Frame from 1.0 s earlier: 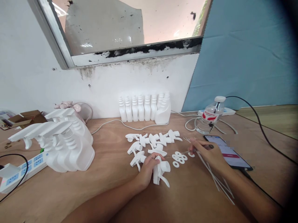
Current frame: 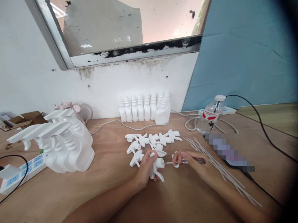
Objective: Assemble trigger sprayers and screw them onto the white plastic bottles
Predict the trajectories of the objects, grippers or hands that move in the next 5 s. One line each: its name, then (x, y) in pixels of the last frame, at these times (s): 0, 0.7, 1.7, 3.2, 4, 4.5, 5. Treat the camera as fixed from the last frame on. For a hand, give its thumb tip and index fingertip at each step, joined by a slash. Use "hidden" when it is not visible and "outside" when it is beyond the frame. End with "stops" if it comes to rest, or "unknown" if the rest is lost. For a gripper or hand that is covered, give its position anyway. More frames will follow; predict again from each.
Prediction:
metal tweezers: (189, 162) (185, 160) (187, 189) (193, 166) (190, 169) (196, 160) (206, 154)
white trigger sprayer head: (156, 166) (154, 166) (153, 169) (147, 157) stops
white trigger sprayer head: (56, 129) (56, 129) (56, 129) hidden (151, 150) (175, 150) (189, 137)
white plastic bottle: (83, 155) (83, 155) (83, 155) (81, 153) (166, 194) (186, 191) (172, 182)
left hand: (157, 154)/(157, 156) (158, 153)/(156, 157) (156, 153)/(156, 158) (75, 120)/(65, 115) (150, 142)/(145, 144) (164, 151)/(160, 143) (180, 182)/(169, 158)
right hand: (181, 153)/(180, 166) (176, 150)/(172, 163) (167, 173)/(158, 165) (180, 156)/(172, 154) (178, 166)/(164, 162) (180, 157)/(172, 162) (187, 142)/(179, 145)

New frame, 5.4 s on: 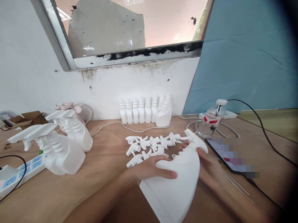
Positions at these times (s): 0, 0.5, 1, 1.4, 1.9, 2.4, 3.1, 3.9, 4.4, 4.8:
metal tweezers: (210, 157) (212, 155) hidden hidden hidden (195, 161) (186, 169) (197, 172) (217, 152) (211, 166)
white trigger sprayer head: (196, 140) (197, 141) (236, 138) (206, 140) (192, 140) (172, 160) (162, 170) (164, 171) (160, 167) (156, 169)
white plastic bottle: (175, 188) (173, 186) (156, 136) (149, 116) stops
thin white dip tube: hidden hidden (247, 185) (214, 191) (202, 185) (200, 202) (202, 194) (220, 190) (213, 174) hidden
left hand: (179, 178)/(173, 163) (174, 172)/(173, 163) unknown
right hand: (196, 146)/(184, 144) (196, 148)/(188, 146) (240, 143)/(229, 133) (212, 144)/(205, 142) (197, 144)/(191, 146) (182, 160)/(177, 164) (170, 173)/(170, 174) (168, 176)/(181, 184) (195, 143)/(193, 148) unknown

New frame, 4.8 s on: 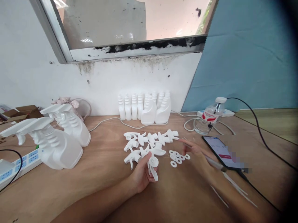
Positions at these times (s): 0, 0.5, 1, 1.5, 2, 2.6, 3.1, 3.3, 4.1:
metal tweezers: (207, 162) (196, 183) (190, 173) (193, 186) (194, 171) (189, 170) (184, 192) (185, 193) (201, 173)
white trigger sprayer head: (153, 165) (158, 168) (158, 174) (158, 166) (158, 170) (155, 168) (153, 165) (153, 166) (164, 175)
left hand: (150, 152)/(154, 165) (157, 155)/(159, 166) (159, 160)/(159, 173) (158, 158)/(157, 164) (158, 160)/(158, 169) (154, 158)/(156, 171) (151, 154)/(156, 166) (152, 154)/(157, 166) (166, 180)/(168, 167)

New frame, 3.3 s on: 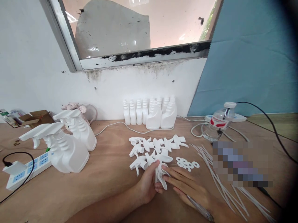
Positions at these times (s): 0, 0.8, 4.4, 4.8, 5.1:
metal tweezers: (197, 205) (213, 184) (226, 162) hidden hidden
white trigger sprayer head: (161, 173) (172, 185) hidden hidden hidden
white plastic bottle: (76, 155) (76, 155) (180, 182) (178, 184) (174, 182)
white trigger sprayer head: (51, 129) (51, 129) (207, 143) (202, 142) (198, 143)
left hand: (159, 161)/(164, 174) (174, 190)/(176, 176) (188, 166)/(173, 146) (195, 178)/(175, 163) (190, 178)/(172, 167)
right hand: (177, 183)/(164, 178) (196, 166)/(186, 159) (205, 150)/(195, 149) (201, 148)/(195, 147) (197, 150)/(194, 148)

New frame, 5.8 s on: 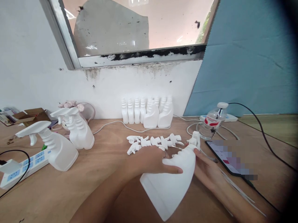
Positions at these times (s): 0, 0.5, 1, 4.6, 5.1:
white plastic bottle: (171, 183) (165, 183) hidden (136, 116) (136, 116)
white trigger sprayer head: (195, 139) (205, 148) (234, 144) (177, 192) (173, 186)
left hand: (185, 173)/(171, 160) (175, 166)/(164, 167) unknown
right hand: (193, 148)/(186, 143) (194, 152)/(190, 145) (227, 145)/(218, 137) unknown

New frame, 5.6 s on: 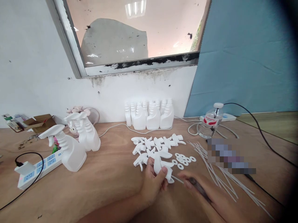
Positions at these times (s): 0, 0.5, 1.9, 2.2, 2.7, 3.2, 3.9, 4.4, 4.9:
metal tweezers: (196, 185) (185, 185) hidden (209, 133) (183, 161) (177, 180) (181, 166) (180, 185) (183, 192)
white trigger sprayer head: (162, 167) (167, 171) (159, 164) (158, 165) (151, 160) (152, 161) (155, 160) (154, 163) (155, 164)
left hand: (165, 166)/(161, 164) (172, 174)/(168, 169) (165, 167)/(165, 166) (158, 160)/(158, 164) (149, 152)/(153, 161) (153, 153)/(153, 160) (154, 154)/(153, 161) (154, 155)/(152, 165) (156, 156)/(153, 166)

